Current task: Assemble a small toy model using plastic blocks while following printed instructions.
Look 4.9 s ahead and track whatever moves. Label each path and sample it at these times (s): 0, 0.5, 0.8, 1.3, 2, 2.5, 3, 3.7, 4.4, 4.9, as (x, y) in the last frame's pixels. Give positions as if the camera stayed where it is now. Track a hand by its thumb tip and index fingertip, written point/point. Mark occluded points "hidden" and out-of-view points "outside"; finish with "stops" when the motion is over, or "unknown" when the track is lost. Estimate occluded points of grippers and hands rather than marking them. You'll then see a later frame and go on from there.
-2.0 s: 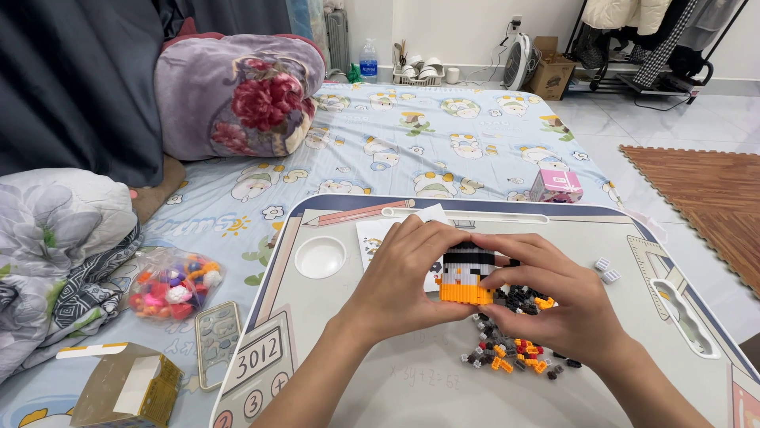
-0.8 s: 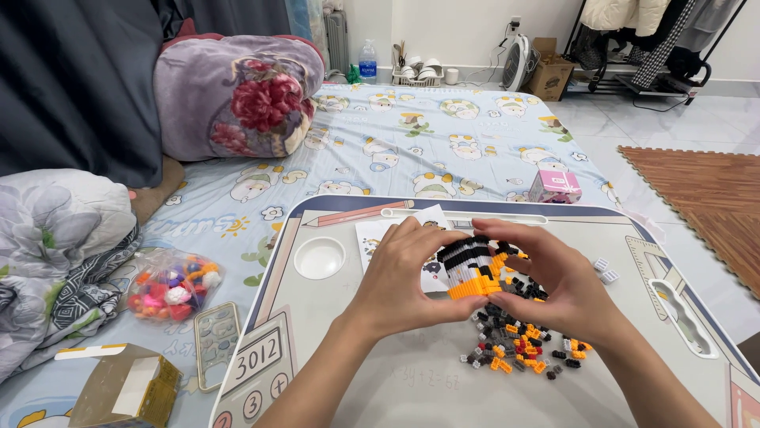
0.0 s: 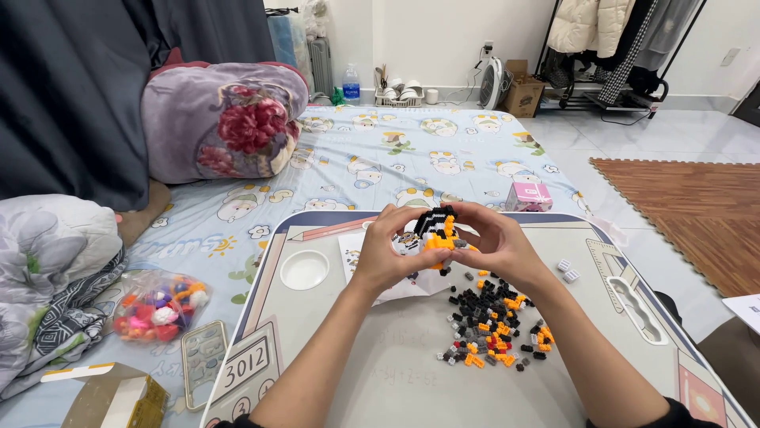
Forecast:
left hand: (450, 257)/(435, 215) (449, 261)/(438, 210) (449, 272)/(440, 216) (438, 259)/(426, 207) (452, 277)/(444, 217) (452, 276)/(439, 212) (443, 278)/(432, 218) (448, 269)/(437, 219) (446, 279)/(436, 223) (444, 269)/(436, 226)
right hand: (448, 260)/(445, 206) (450, 263)/(450, 206) (450, 274)/(452, 214) (455, 272)/(456, 205) (457, 278)/(455, 213) (461, 277)/(458, 204) (466, 277)/(464, 209) (456, 268)/(457, 202) (449, 281)/(449, 218) (453, 275)/(460, 198)

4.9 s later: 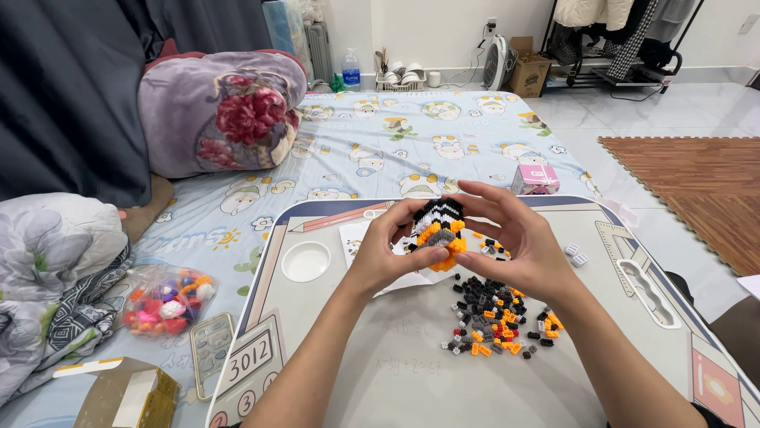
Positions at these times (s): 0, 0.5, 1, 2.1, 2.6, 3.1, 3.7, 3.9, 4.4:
black, white and orange block figure: (439, 232) (436, 229) (440, 230) (449, 219) (452, 222) (420, 233) (405, 239) (393, 251) (379, 257)
left hand: (446, 259)/(437, 213) (445, 241)/(437, 214) (446, 242)/(437, 221) (453, 261)/(446, 205) (454, 264)/(445, 211) (430, 209)/(422, 231) (346, 176)/(366, 210) (345, 194)/(353, 214) (333, 215)/(351, 205)
right hand: (455, 264)/(461, 184) (452, 264)/(459, 180) (454, 253)/(455, 198) (454, 261)/(459, 191) (454, 259)/(457, 193) (441, 235)/(439, 202) (425, 253)/(423, 212) (424, 263)/(418, 220) (390, 279)/(374, 269)

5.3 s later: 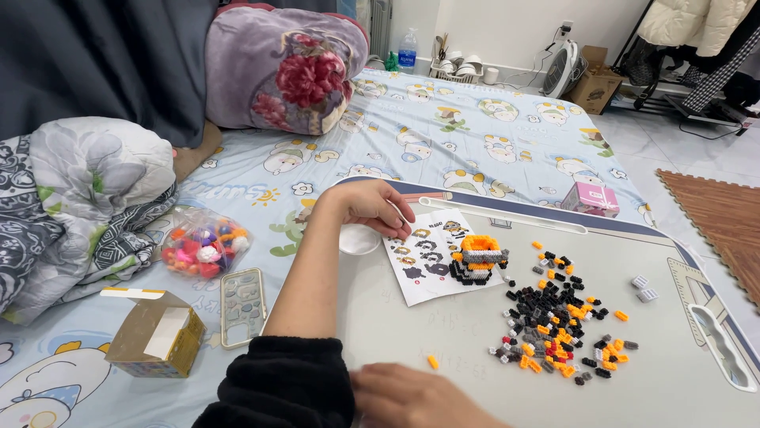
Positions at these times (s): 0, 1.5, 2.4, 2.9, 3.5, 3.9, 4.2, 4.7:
black, white and orange block figure: (477, 260) (477, 260) (477, 260) (527, 291) (533, 288) stops
tiny black block: hidden (470, 262) (483, 248) (497, 251) (503, 255) (507, 252) (508, 251) (515, 249)
left hand: (398, 226)/(411, 225) (390, 242)/(395, 232) (449, 283)/(437, 280) (530, 303)/(487, 260) (521, 297)/(496, 271) stops
right hand: (362, 421)/(349, 399) (482, 269)/(472, 255) (493, 257)/(485, 242) (510, 256)/(497, 253) (518, 261)/(506, 249) (521, 257)/(510, 248) (521, 260)/(510, 252) (527, 256)/(515, 245)

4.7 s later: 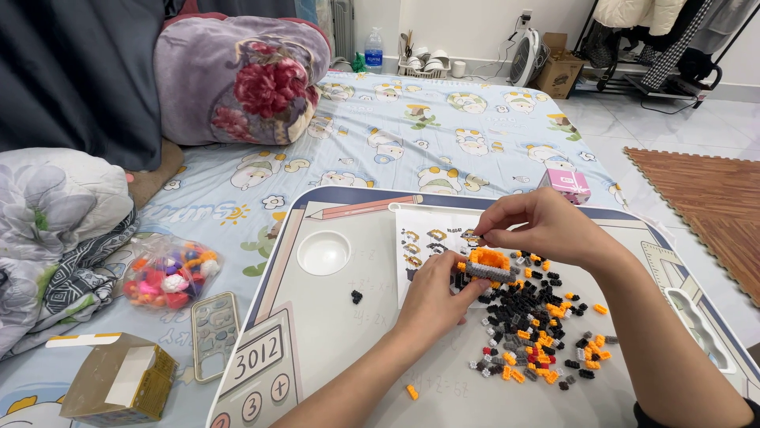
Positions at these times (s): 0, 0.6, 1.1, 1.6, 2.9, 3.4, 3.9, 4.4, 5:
black, white and orange block figure: (487, 269) (486, 270) (486, 271) (486, 274) (487, 279) (487, 274) (467, 258) stops
left hand: (482, 285)/(462, 264) (481, 285)/(458, 266) (479, 284)/(457, 264) (481, 286)/(458, 268) (486, 293)/(463, 268) (461, 257)/(451, 268) (443, 225)/(438, 243) (346, 310)/(348, 288) (348, 310)/(355, 294)
right hand: (488, 242)/(476, 233) (495, 244)/(481, 240) (507, 252)/(490, 268) (477, 258)/(466, 254) (472, 267)/(461, 256) (508, 304)/(489, 241) (478, 271)/(464, 234) stops

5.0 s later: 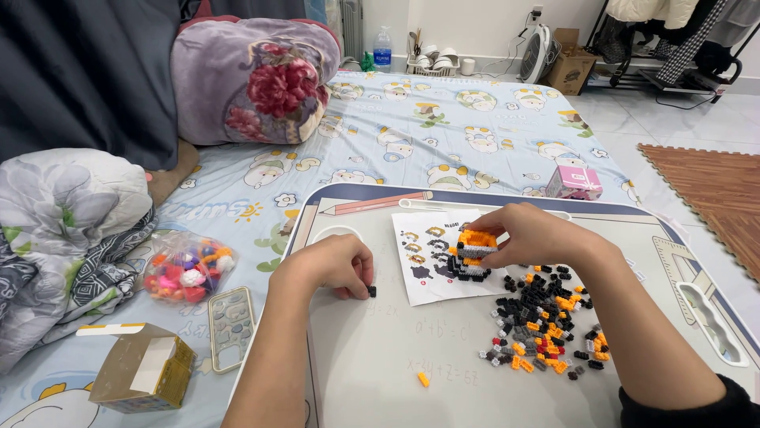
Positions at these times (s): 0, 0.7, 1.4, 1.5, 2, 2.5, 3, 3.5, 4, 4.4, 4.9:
black, white and orange block figure: (474, 254) (476, 258) (476, 281) (478, 293) hidden hidden hidden hidden hidden hidden hidden
printed instruction sheet: (439, 257) (439, 257) (431, 207) (448, 206) (519, 298) (516, 297) (514, 310) (523, 314) stops
left hand: (360, 303)/(367, 288) (385, 277)/(381, 261) (386, 174)/(391, 173) (384, 170)/(395, 165) (436, 233)/(447, 240) (443, 235)/(444, 245) (439, 254)/(448, 265) (429, 268)/(451, 273) (428, 272)/(400, 238) (429, 270)/(445, 277) (430, 271)/(442, 276)
right hand: (485, 268)/(472, 229) (487, 272)/(476, 235) (488, 301)/(470, 257) (510, 290)/(487, 241) (520, 241)/(492, 237) (504, 233)/(509, 257) (500, 248)/(503, 264) (509, 251)/(512, 270) stops

